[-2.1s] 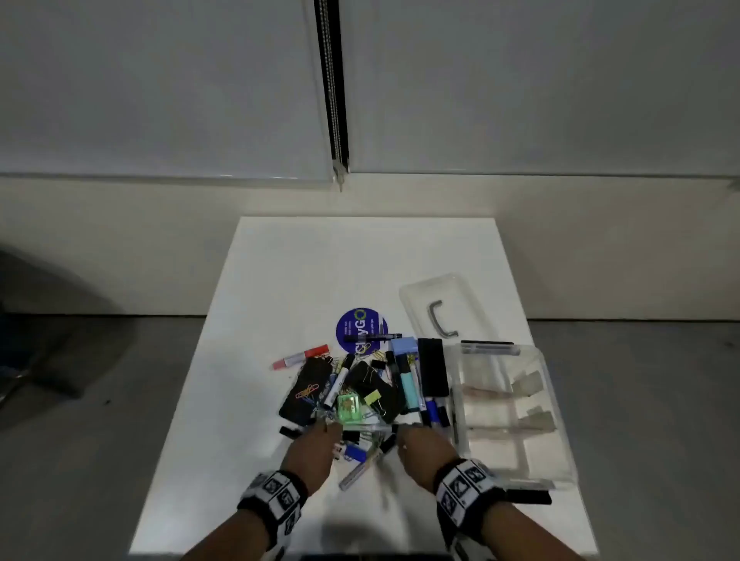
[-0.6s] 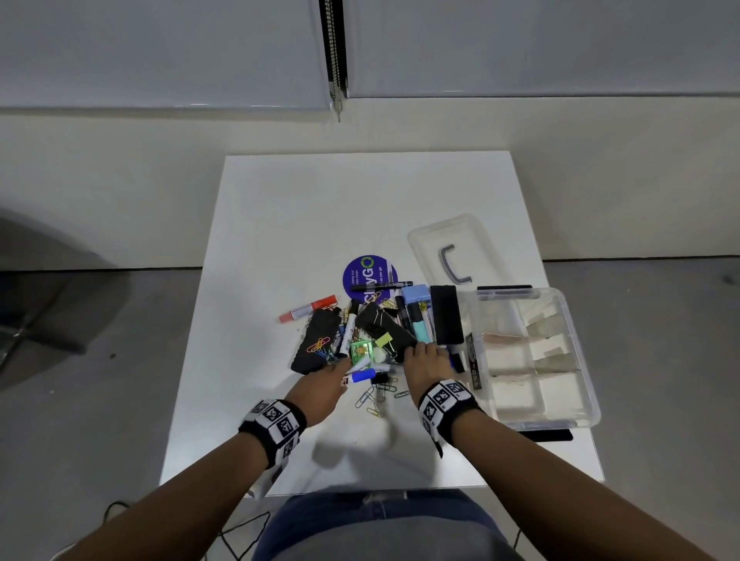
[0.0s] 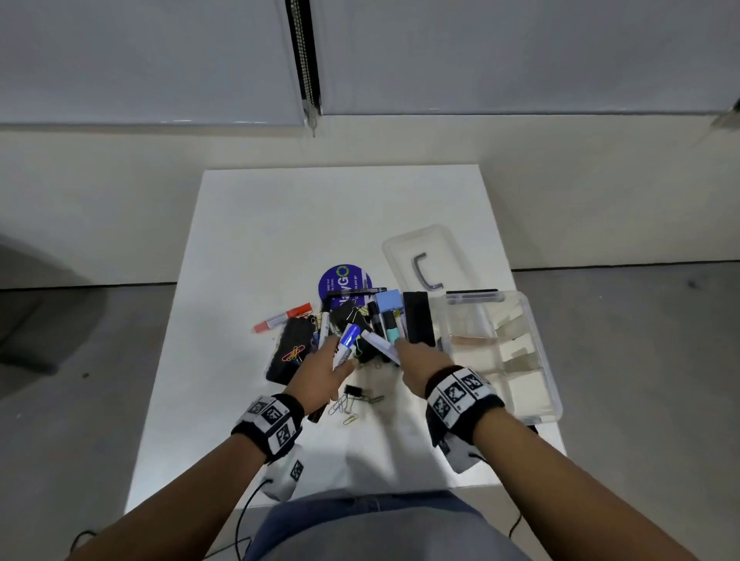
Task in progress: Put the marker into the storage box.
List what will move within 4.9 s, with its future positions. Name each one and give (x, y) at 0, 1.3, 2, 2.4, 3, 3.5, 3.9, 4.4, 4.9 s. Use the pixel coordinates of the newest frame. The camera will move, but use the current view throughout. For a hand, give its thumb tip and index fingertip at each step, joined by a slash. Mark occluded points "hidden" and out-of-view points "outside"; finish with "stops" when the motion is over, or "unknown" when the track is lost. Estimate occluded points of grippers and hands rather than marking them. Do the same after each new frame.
clear plastic storage box: (497, 356) (497, 356) (497, 356) (497, 356) (497, 356) (487, 358) stops
blue-capped white marker: (345, 345) (483, 366) (483, 366) (483, 366) (483, 366) (483, 366) (483, 366) (483, 366) hidden
black-capped white marker: (380, 346) (480, 354) (480, 354) (480, 354) (480, 354) (480, 354) (480, 354) (480, 354) hidden
left hand: (357, 359)/(353, 342) (342, 326)/(347, 320) (334, 325)/(324, 310) (389, 324)/(374, 306) (399, 328)/(370, 310) (406, 329)/(383, 326) (399, 336)/(382, 332) (404, 341)/(387, 335) (483, 356)/(482, 346)
right hand: (409, 362)/(402, 350) (408, 355)/(402, 349) (406, 362)/(422, 351) (408, 373)/(414, 371) (517, 347)/(502, 333) (533, 357)/(538, 317) (531, 360)/(531, 322) stops

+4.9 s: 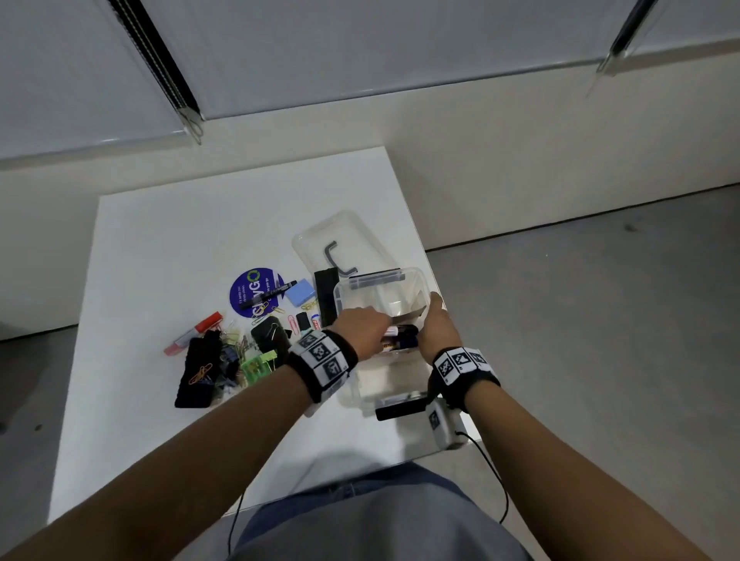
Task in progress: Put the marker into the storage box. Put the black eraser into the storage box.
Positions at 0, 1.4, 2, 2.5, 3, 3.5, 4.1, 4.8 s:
red marker: (193, 333) (231, 302) (257, 285) (322, 312) (408, 328) (388, 340) stops
all-black marker: (268, 295) (268, 295) (264, 267) (344, 306) (409, 337) hidden hidden hidden
blue-capped marker with red label: hidden (323, 331) (348, 288) (367, 348) (380, 340) (393, 332) stops
teal highlighter: (304, 323) hidden (341, 293) (360, 313) (377, 331) (393, 348) stops
bunch of thin black-capped markers: hidden hidden hidden hidden hidden hidden (183, 372) (192, 344)
black eraser with blue back: (199, 370) (199, 370) (199, 370) (199, 370) (199, 370) (199, 370) (215, 379) (213, 371)
green correction tape: (258, 368) (258, 368) (258, 368) (258, 368) (258, 368) (258, 368) (291, 361) (312, 353)
left hand: (379, 337)/(380, 327) (229, 311)/(225, 296) (254, 291)/(250, 283) (322, 322)/(323, 317) (397, 338)/(407, 321) (249, 339)/(247, 320) (233, 365)/(219, 350) (192, 366)/(185, 360)
right hand: (428, 331)/(429, 295) (313, 350)/(329, 340) (352, 306)/(343, 285) (374, 339)/(373, 331) (429, 333)/(429, 311) (322, 336)/(308, 311) (292, 379)/(286, 359) (286, 340)/(283, 333)

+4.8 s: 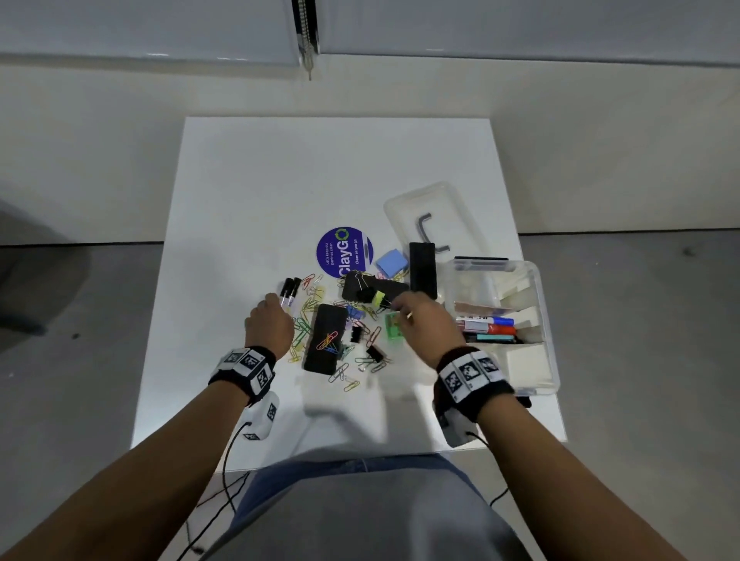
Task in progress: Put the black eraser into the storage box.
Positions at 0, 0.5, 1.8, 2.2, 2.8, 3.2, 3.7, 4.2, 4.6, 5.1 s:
bunch of thin black-capped markers: (287, 295) (476, 293) (499, 325) stops
black eraser with blue back: (325, 339) (325, 339) (355, 317) (357, 327) (405, 303) (492, 324) (477, 378) (464, 380) (481, 382) (481, 382)
black eraser with yellow back: (375, 290) (375, 290) (375, 290) (375, 290) (375, 290) (375, 290) (375, 290) (375, 290) (402, 297) (397, 291)
left hand: (283, 316)/(275, 308) (462, 302)/(459, 293) (360, 337)/(338, 308) (346, 306)/(346, 310) (398, 321)/(397, 286) (463, 263)/(463, 278) (453, 282)/(443, 279) (451, 280)/(443, 277) (380, 294)/(384, 262) (361, 303)/(370, 275)
right hand: (400, 312)/(394, 304) (537, 331)/(543, 284) (369, 325)/(369, 306) (373, 312)/(375, 316) (424, 286)/(419, 276) (513, 325)/(507, 315) (494, 379)/(482, 371) (474, 376)/(470, 378) (470, 352)/(456, 352) (429, 313)/(418, 299)

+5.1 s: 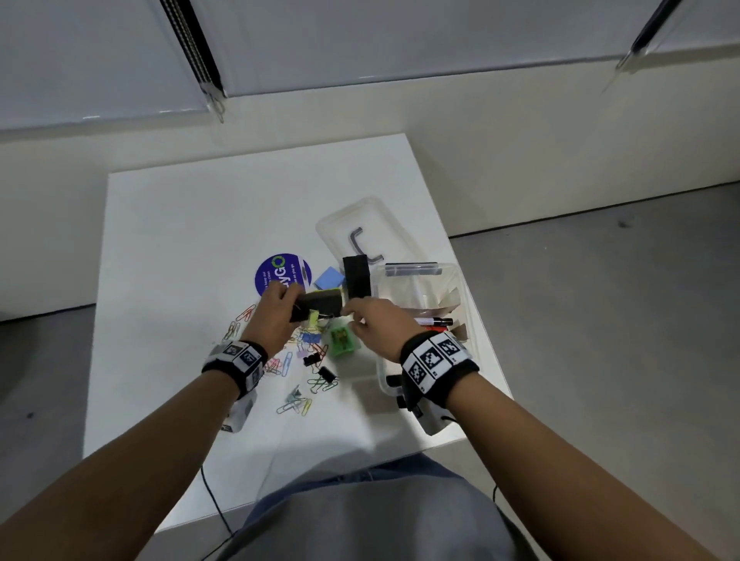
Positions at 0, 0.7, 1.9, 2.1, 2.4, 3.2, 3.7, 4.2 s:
black eraser with blue back: (420, 379) (420, 379) (420, 379) (420, 379) (420, 379) (420, 379) (420, 379) (444, 374)
black eraser with yellow back: (317, 305) (317, 301) (428, 363) (420, 366) stops
black eraser with white back: (357, 278) (357, 278) (357, 278) (357, 278) (357, 278) (356, 260) (443, 330) (451, 334)
left hand: (299, 325)/(302, 295) (303, 331)/(286, 300) (377, 301)/(382, 310) (376, 301)/(381, 308) (375, 304)/(379, 311) (355, 268)/(346, 258) (437, 350)/(417, 318) (444, 414)/(431, 361)
right hand: (353, 322)/(343, 310) (339, 310)/(345, 296) (460, 353)/(437, 341) (460, 377)/(442, 361) (448, 360)/(440, 361) (428, 306)/(422, 275) (460, 334)/(455, 322) (468, 341)/(465, 332)

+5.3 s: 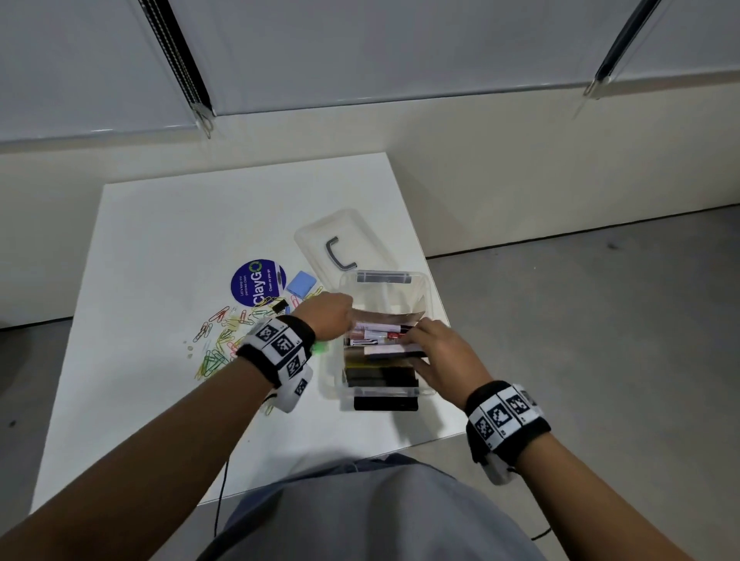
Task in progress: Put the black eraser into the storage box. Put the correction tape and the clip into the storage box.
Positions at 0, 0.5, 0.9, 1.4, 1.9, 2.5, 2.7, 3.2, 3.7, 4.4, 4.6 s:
black eraser with white back: (393, 352) (366, 352) (368, 356) (394, 363) (394, 363) hidden hidden hidden hidden hidden hidden
green correction tape: (320, 346) (310, 343) (303, 341) (293, 339) (315, 336) (374, 363) (367, 369) stops
blue correction tape: (302, 285) (302, 285) (302, 285) (302, 285) (302, 279) (307, 282) (332, 288) (382, 338) (389, 369) stops
left hand: (350, 318)/(343, 320) (344, 311)/(335, 289) (344, 311)/(337, 295) (268, 311)/(280, 292) (280, 306)/(305, 281) (311, 273)/(309, 287) (331, 273)/(330, 290) (376, 308)/(364, 324) (346, 317)/(335, 304) (258, 354)/(261, 338) (249, 356)/(256, 340)
right hand: (415, 360)/(402, 346) (403, 392)/(394, 384) (390, 363)/(385, 364) (300, 347)/(296, 332) (298, 358)/(302, 331) (364, 381)/(366, 345) (362, 377)/(360, 355) (381, 346)/(388, 333) (403, 370)/(403, 368) (276, 370)/(281, 350) (283, 384)/(292, 363)

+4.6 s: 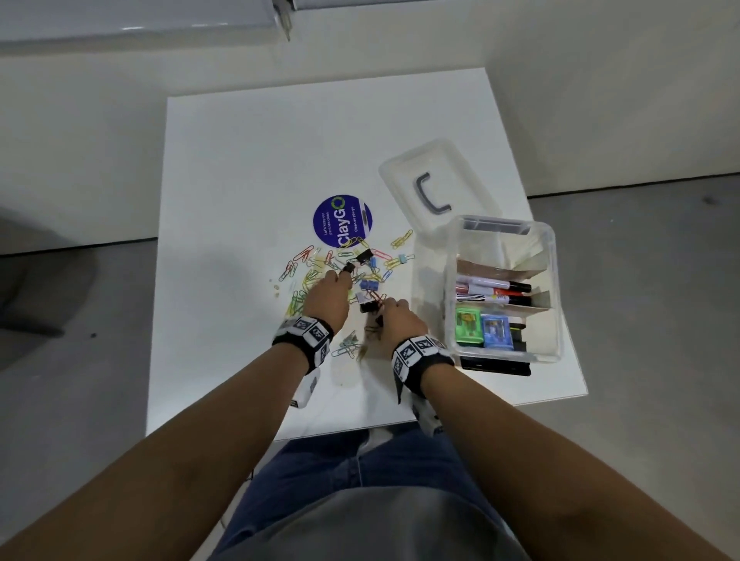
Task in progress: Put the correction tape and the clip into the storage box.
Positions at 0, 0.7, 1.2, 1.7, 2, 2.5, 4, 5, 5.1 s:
black binder clip: (369, 307) (369, 307) (369, 307) (365, 300) (360, 297) (386, 274) (466, 258) stops
left hand: (340, 301)/(346, 284) (344, 293)/(345, 283) (358, 319)/(350, 311) (336, 320)/(334, 314) (325, 312)/(322, 304) (355, 276)/(345, 273) (347, 278)/(341, 261) (351, 297)/(346, 287) (350, 294)/(346, 284)
right hand: (379, 332)/(386, 312) (382, 315)/(389, 300) (401, 307)/(397, 292) (369, 304)/(379, 296) (356, 302)/(369, 285) (384, 277)/(392, 278) (360, 287)/(359, 274) (374, 259)/(377, 259) (374, 259)/(380, 257)

